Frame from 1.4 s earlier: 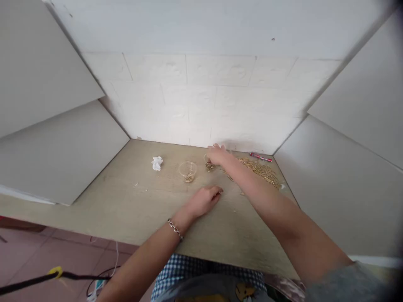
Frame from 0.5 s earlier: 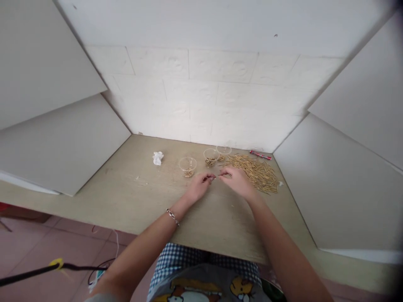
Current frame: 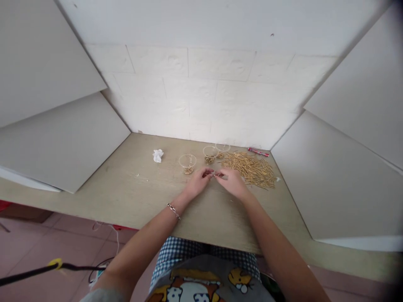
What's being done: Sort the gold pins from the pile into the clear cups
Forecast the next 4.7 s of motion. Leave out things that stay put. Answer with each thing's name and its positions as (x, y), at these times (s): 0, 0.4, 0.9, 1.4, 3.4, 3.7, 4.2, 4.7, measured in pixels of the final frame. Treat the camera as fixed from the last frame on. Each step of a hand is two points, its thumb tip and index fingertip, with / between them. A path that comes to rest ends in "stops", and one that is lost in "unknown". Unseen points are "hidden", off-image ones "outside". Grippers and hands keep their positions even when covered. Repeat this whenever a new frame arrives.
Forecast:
left hand: (212, 175)/(214, 173) (211, 174)/(212, 171) (213, 174)/(213, 166) (212, 170)/(211, 180) stops
right hand: (216, 176)/(213, 177) (221, 171)/(221, 178) (216, 174)/(214, 174) (217, 172)/(216, 173) (245, 127)/(234, 139) (214, 163)/(218, 176) stops

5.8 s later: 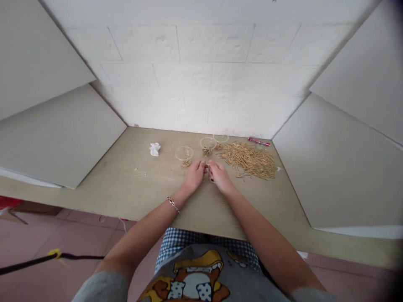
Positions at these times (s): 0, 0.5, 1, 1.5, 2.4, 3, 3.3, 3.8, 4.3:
gold pin: (207, 165) (208, 164) (215, 158) stops
left hand: (205, 161)/(206, 169) (206, 160)/(207, 169) (215, 155)/(213, 165) (214, 157)/(212, 166) stops
right hand: (209, 160)/(211, 171) (211, 159)/(210, 169) (218, 155)/(220, 166) (217, 155)/(219, 168) stops

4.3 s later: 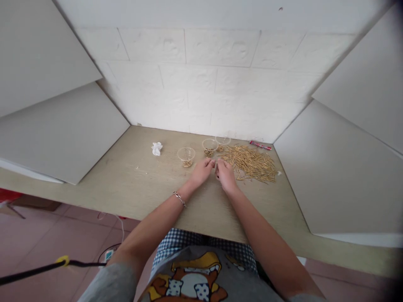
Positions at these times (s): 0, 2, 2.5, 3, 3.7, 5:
left hand: (214, 161)/(213, 169) (214, 158)/(215, 169) (216, 161)/(218, 161) (212, 169)/(218, 167) (214, 169)/(213, 149) (207, 169)/(217, 161)
right hand: (217, 159)/(217, 168) (219, 155)/(221, 168) (218, 157)/(217, 167) (212, 166)/(219, 170) (215, 163)/(216, 168) (217, 162)/(217, 167)

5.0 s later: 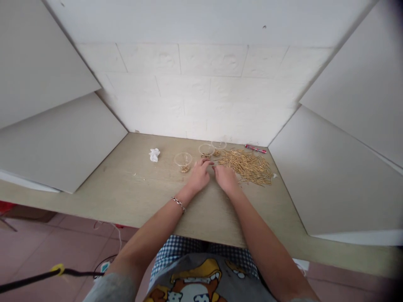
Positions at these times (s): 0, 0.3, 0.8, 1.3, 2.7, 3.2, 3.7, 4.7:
gold pin: (213, 165) (216, 165) (217, 155) hidden hidden hidden hidden hidden
left hand: (204, 174)/(214, 165) (215, 168)/(216, 167) (213, 164)/(213, 167) (213, 170)/(214, 171) (212, 169)/(213, 171) (213, 169)/(213, 172) (212, 168)/(213, 170) (214, 166)/(213, 166)
right hand: (214, 167)/(215, 171) (219, 160)/(218, 170) (219, 153)/(218, 153) (211, 148)/(214, 143) (218, 155)/(217, 144) unknown

